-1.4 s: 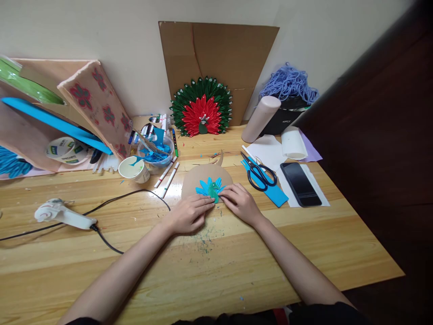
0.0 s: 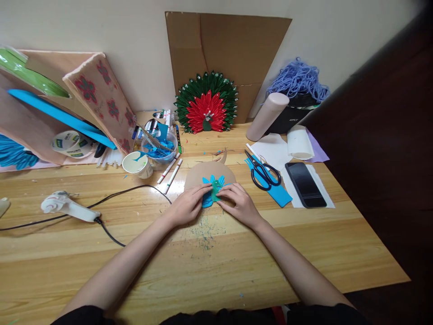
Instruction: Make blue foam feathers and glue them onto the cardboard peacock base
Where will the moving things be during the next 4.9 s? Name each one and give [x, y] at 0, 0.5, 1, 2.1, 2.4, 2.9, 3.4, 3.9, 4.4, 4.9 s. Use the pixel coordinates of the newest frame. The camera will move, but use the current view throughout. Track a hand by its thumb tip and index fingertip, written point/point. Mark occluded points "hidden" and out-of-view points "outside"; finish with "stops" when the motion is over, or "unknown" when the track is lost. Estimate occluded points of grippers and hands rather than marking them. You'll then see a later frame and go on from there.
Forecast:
green peacock body cutout: [216, 190] [215, 192] [215, 191] [217, 189] [217, 191] [217, 191] [217, 191] [215, 201] [213, 193] [214, 191]
left hand: [202, 201]/[215, 189] [203, 200]/[214, 190] [207, 203]/[214, 186] [207, 207]/[218, 200] [207, 205]/[218, 200] [207, 205]/[218, 199] [207, 206]/[218, 199] [216, 191]/[218, 182] [214, 185]/[211, 187] [216, 184]/[210, 184]
right hand: [220, 201]/[217, 197] [219, 201]/[218, 193] [218, 200]/[219, 192] [218, 201]/[217, 196] [227, 193]/[225, 188] [232, 188]/[228, 185] [231, 188]/[229, 184] stops

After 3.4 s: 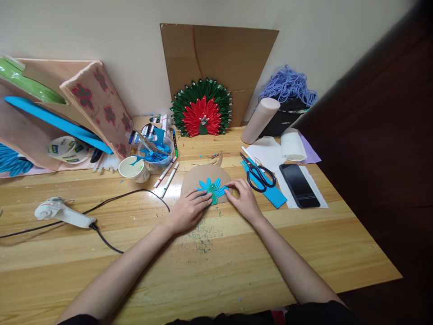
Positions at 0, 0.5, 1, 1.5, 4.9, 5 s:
green peacock body cutout: [213, 194] [212, 204] [209, 195] [209, 193] [202, 152] [202, 152]
left hand: [203, 209]/[215, 202] [213, 194]/[214, 185] [210, 188]/[207, 190] [212, 187]/[206, 188] [302, 198]/[318, 210] [272, 184]/[279, 184]
right hand: [227, 190]/[225, 187] [224, 190]/[226, 189] [224, 190]/[226, 190] [224, 190]/[225, 190] [259, 180]/[260, 176] [258, 181]/[259, 176]

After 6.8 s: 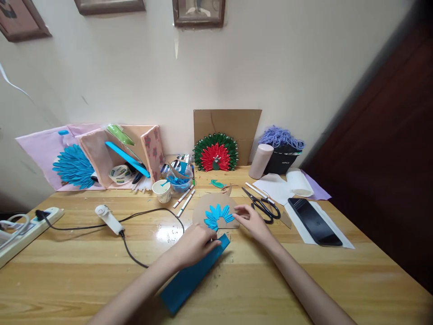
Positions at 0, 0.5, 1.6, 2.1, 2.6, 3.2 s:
blue foam sheet: [195, 275] [197, 277] [220, 212] [225, 218] [224, 220] [224, 212]
rounded cardboard base with blue feathers: [215, 211] [211, 209] [229, 193] stops
white marker with green tip: [186, 202] [186, 202] [186, 202] [223, 209] [283, 219] [249, 249]
left hand: [221, 241]/[213, 247] [219, 241]/[211, 246] [224, 244]/[229, 246] unknown
right hand: [231, 215]/[234, 212] [226, 201]/[232, 205] [228, 216]/[231, 214] [236, 214]/[237, 207] [254, 216]/[248, 211] [231, 230]/[224, 230]

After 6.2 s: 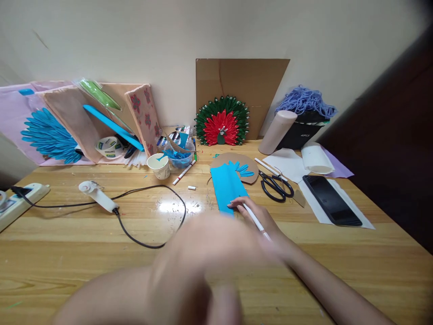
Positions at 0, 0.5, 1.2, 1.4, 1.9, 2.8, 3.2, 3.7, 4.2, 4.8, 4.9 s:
white marker with green tip: [254, 218] [258, 224] [268, 217] [258, 214] [250, 212] [251, 217] [255, 217] [250, 212] [250, 213] [259, 213] [260, 212]
left hand: [219, 208]/[212, 192] [226, 194]/[222, 188] [221, 205]/[223, 195] [222, 205]/[229, 195] stops
right hand: [238, 206]/[232, 204] [238, 207]/[232, 204] [247, 200]/[236, 194] [237, 203]/[236, 200] [232, 208]/[233, 209] [233, 219]/[235, 219] [235, 219]/[236, 220] [233, 208]/[233, 208] [233, 209]/[233, 209] [239, 212]/[243, 215] [239, 212]/[245, 216]

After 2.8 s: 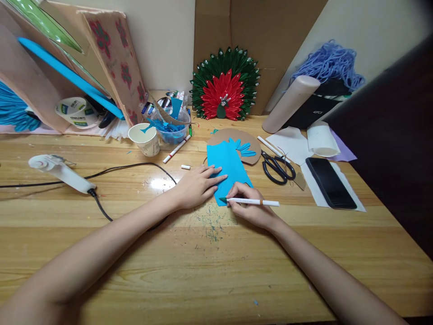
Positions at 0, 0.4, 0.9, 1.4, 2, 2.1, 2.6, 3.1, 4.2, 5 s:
white marker with green tip: [252, 201] [257, 202] [251, 196] [251, 198] [264, 198] [266, 197] [284, 193] [291, 205] [349, 244] [253, 163]
small white marker cap: [185, 167] [185, 167] [185, 167] [185, 167] [185, 167] [185, 167] [185, 167] hidden [237, 209] hidden
left hand: [218, 189]/[228, 177] [218, 189]/[228, 177] [218, 189]/[228, 178] [219, 189]/[228, 177] [219, 189]/[228, 177] [219, 189]/[229, 177] [217, 183]/[227, 170] [206, 170]/[204, 171] [239, 200]/[228, 218] [209, 165]/[205, 177]
right hand: [230, 202]/[232, 202] [232, 203]/[234, 203] [231, 191]/[231, 191] [231, 192]/[231, 192] [237, 195]/[242, 198] [238, 195]/[245, 200] [248, 187]/[252, 191] [247, 185]/[238, 180] [249, 211]/[240, 208] [265, 175]/[266, 168]

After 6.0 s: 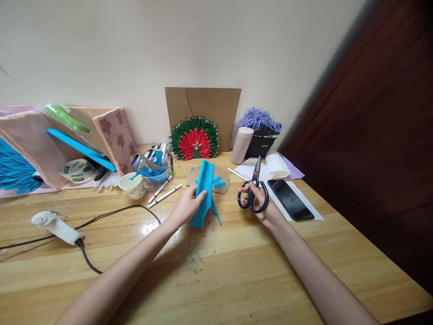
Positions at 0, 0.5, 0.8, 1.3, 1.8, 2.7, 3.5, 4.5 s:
blue foam sheet: [204, 192] [180, 172] [184, 175] [188, 178] [188, 179] [194, 182] [208, 177] [219, 177]
black scissors: [254, 188] [224, 231] [218, 235] [218, 235] [218, 235] [219, 235] [225, 222] [226, 222]
left hand: [207, 191]/[205, 197] [182, 167]/[183, 179] [188, 171]/[188, 183] [191, 174]/[191, 185] [190, 175]/[190, 186] [194, 177]/[197, 186] [213, 191]/[211, 194] [216, 196]/[213, 197]
right hand: [250, 183]/[246, 189] [229, 223]/[213, 240] [220, 227]/[210, 247] [222, 224]/[209, 247] [222, 227]/[211, 247] [224, 229]/[212, 245] [233, 212]/[215, 231] [230, 214]/[216, 227]

